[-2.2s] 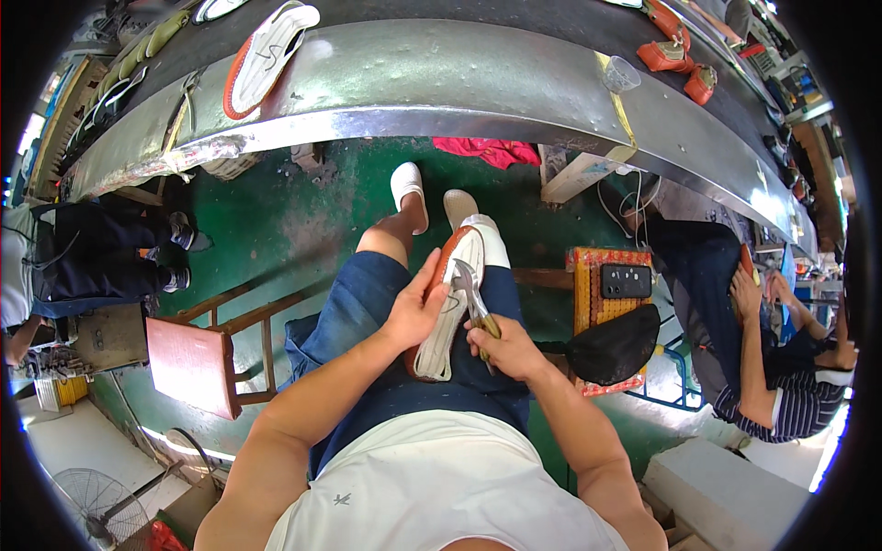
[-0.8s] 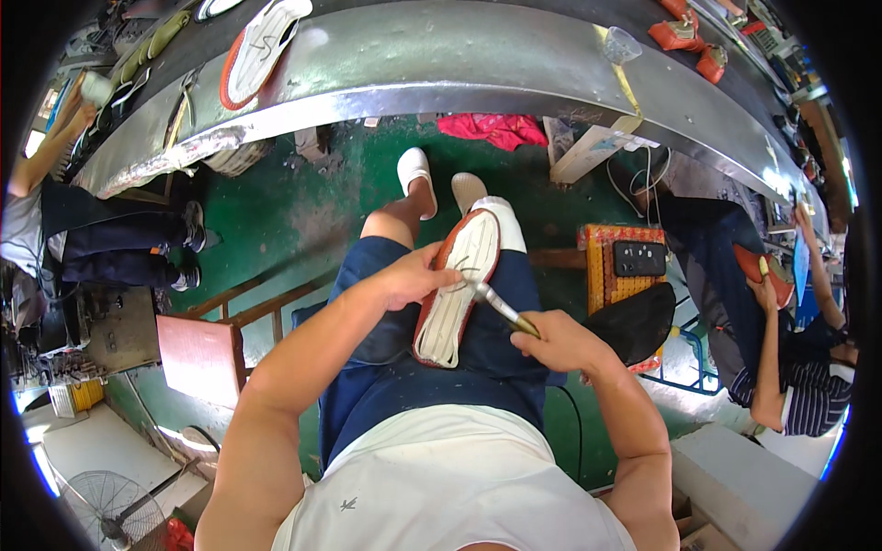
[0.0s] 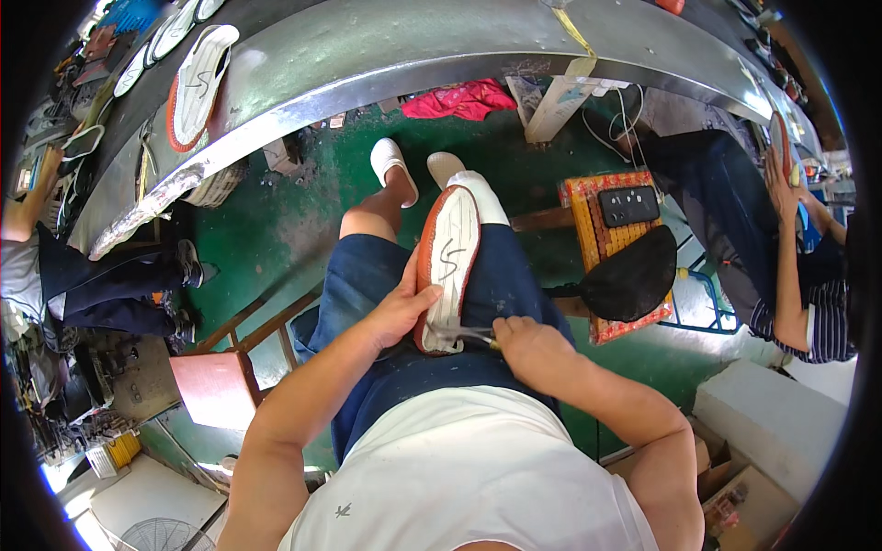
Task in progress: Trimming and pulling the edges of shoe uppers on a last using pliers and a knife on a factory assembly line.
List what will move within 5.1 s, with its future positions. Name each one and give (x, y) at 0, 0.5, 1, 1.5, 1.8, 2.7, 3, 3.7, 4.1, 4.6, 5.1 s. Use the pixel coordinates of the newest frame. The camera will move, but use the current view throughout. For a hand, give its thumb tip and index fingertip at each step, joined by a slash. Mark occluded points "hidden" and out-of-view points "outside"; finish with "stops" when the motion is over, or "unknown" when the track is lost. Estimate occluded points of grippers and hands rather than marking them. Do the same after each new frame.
orange leather shoe on a last: (446, 269) (446, 272) (440, 266) outside outside outside stops
orange leather shoe on a last: (198, 87) (198, 87) (198, 87) (198, 87) (198, 87) (207, 123) (394, 251) (387, 287) (389, 288) (384, 285) (384, 276)
metal lasting pliers: (469, 333) (490, 310) (463, 294) (488, 272) (499, 268) (494, 263) (450, 203) (452, 230) (438, 277) (410, 253) (398, 217)
left hand: (442, 289)/(425, 244) (442, 313)/(414, 267) (435, 318)/(416, 260) (302, 19)/(300, 5) outside (196, 120)/(210, 114) (381, 279)/(372, 244) (393, 256)/(375, 203) (371, 250)/(365, 202) (363, 245)/(356, 208) (360, 228)/(359, 204)
right hand: (507, 349)/(507, 338) (506, 337)/(512, 330) (486, 316)/(494, 320) (504, 281)/(490, 301) (515, 274)/(498, 296) (498, 287)/(500, 296) (424, 284)/(442, 228) (443, 284)/(454, 258) (444, 316)/(431, 301) (426, 289)/(429, 265) (404, 258)/(419, 256)

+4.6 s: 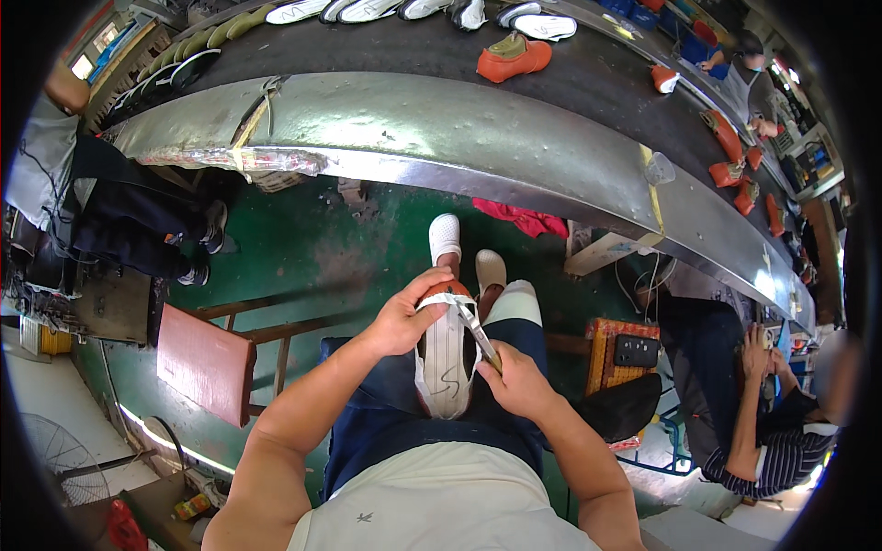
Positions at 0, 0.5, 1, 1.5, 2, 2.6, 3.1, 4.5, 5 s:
orange leather shoe on a last: (446, 349) (445, 342) (457, 348) (472, 349) (481, 353) (497, 352) (492, 344) stops
metal lasting pliers: (477, 332) (484, 300) (512, 280) (535, 329) (520, 365) (499, 372) (490, 389) (514, 333) (498, 358)
left hand: (444, 310)/(453, 278) (445, 294)/(448, 273) (460, 334)/(467, 290) (461, 327)/(468, 297) (461, 369)/(482, 327) (471, 395)/(471, 336) (454, 332)/(466, 334) (485, 382)/(499, 337) (467, 370)/(459, 343)
right hand: (481, 365)/(486, 347) (480, 335)/(484, 337) (506, 324)/(505, 308) (502, 357)/(515, 351) (503, 381)/(500, 363) (531, 390)/(528, 363) (497, 411)/(500, 389) (520, 357)/(526, 353) (506, 384)/(510, 381)

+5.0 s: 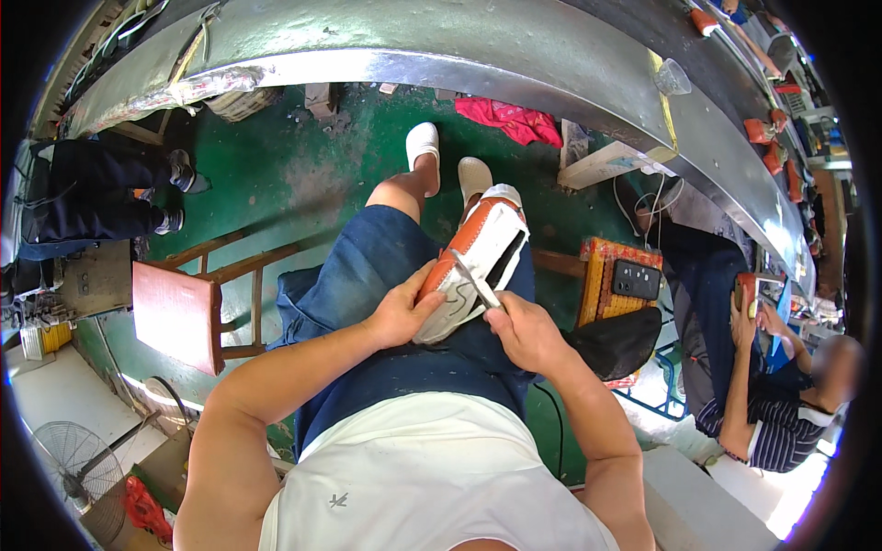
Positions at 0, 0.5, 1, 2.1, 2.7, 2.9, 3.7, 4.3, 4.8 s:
orange leather shoe on a last: (471, 267) (421, 272) (418, 276) (476, 249) (466, 273) stops
metal lasting pliers: (477, 282) (548, 284) (475, 228) (547, 292) (506, 293) (503, 279) (494, 295) (509, 233) (519, 294)
left hand: (442, 295)/(434, 263) (377, 285)/(402, 238) (377, 290)/(392, 250) (478, 241)/(478, 206) (456, 255)/(446, 256) (465, 258)/(451, 263) (475, 241)/(477, 236) (492, 256)/(478, 243) (494, 259)/(488, 246)
right hand: (486, 315)/(492, 309) (550, 317)/(552, 290) (506, 228)/(491, 204) (538, 311)/(530, 312) (513, 331)/(514, 330) (512, 312)/(509, 318) (501, 314)/(481, 314) (523, 261)/(525, 275) (529, 326)/(532, 324)

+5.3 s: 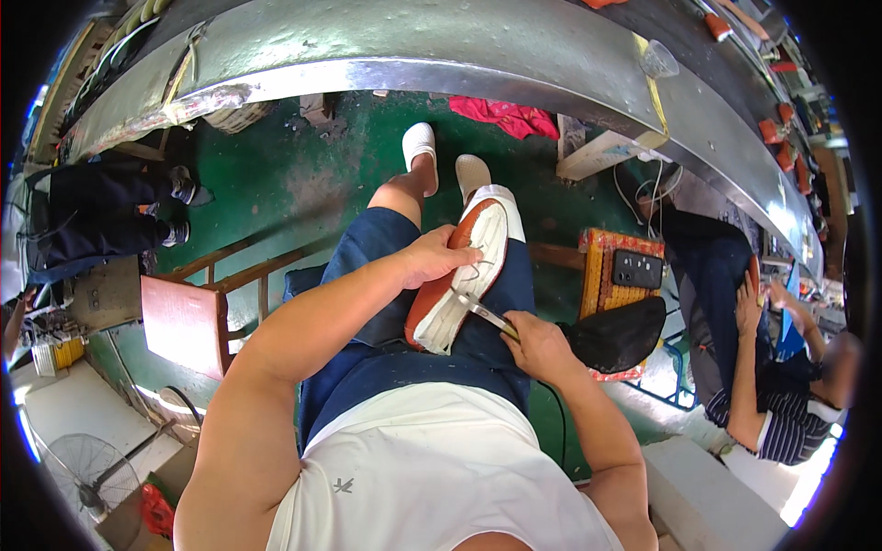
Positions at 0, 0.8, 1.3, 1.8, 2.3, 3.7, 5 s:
orange leather shoe on a last: (458, 275) (464, 274) (471, 278) (472, 235) (451, 101) outside outside
metal lasting pliers: (485, 314) (474, 346) (481, 304) (528, 296) (493, 326) (504, 293) (504, 293)
left hand: (481, 263)/(473, 243) (460, 302)/(441, 242) (447, 328)/(437, 255) (420, 288)/(456, 236) (392, 84)/(476, 93) outside outside
right hand: (504, 336)/(507, 320) (508, 365)/(507, 350) (497, 333)/(506, 328) (534, 313)/(518, 322) (510, 335)/(522, 312) (606, 99)/(625, 81) (596, 100)/(613, 82)

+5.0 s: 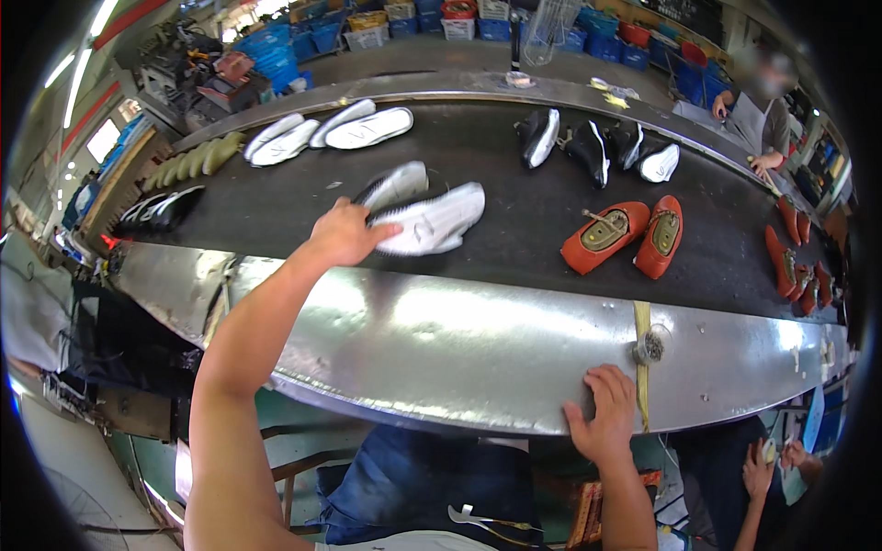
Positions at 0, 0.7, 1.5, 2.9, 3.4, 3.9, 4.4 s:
metal lasting pliers: (489, 523) (457, 550) (459, 545) outside outside outside outside
black shoe with white insole: (429, 222) (373, 343) outside outside outside (433, 546) (440, 513)
black shoe with white insole: (391, 189) (310, 288) (289, 371) stops
left hand: (394, 230)/(358, 224) (401, 340)/(379, 281) (391, 537)/(401, 497) outside (404, 549)/(440, 543) (416, 524)/(436, 502) (437, 534)/(426, 482)
right hand: (568, 405)/(588, 382) outside outside (468, 536)/(440, 549) (462, 547)/outside outside/(433, 535) outside

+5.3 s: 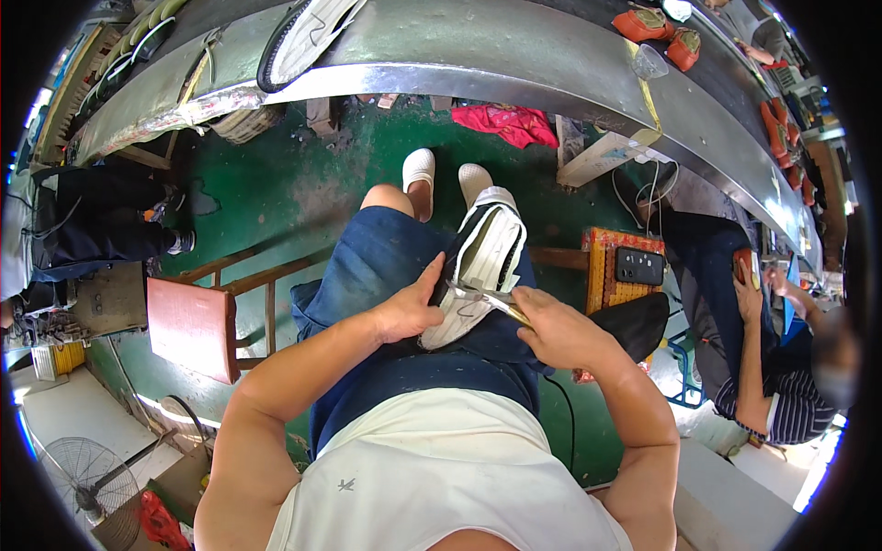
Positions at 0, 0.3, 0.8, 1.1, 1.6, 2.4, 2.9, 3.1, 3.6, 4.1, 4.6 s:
metal lasting pliers: (491, 300) (482, 309) (510, 279) (535, 256) (504, 273) (530, 291) (507, 281) (491, 279) (504, 262) (495, 269) (527, 241)
left hand: (445, 316)/(440, 253) (437, 258)/(437, 254) (461, 280)/(467, 248) (469, 283)/(483, 248) (453, 302)/(439, 254) (468, 258)/(463, 233) (453, 272)/(449, 266) (442, 255)/(455, 245) (462, 265)/(451, 233) (462, 266)/(453, 225) (466, 267)/(481, 239)
right hand: (517, 332)/(512, 297) (495, 338)/(499, 315) (523, 312)/(526, 295) (531, 287)/(534, 282) (508, 302)/(513, 303) (531, 327)/(530, 320) (522, 321)/(529, 308) (503, 316)/(512, 307) (510, 291)/(509, 287) (496, 307)/(498, 301) (527, 271)/(519, 286)

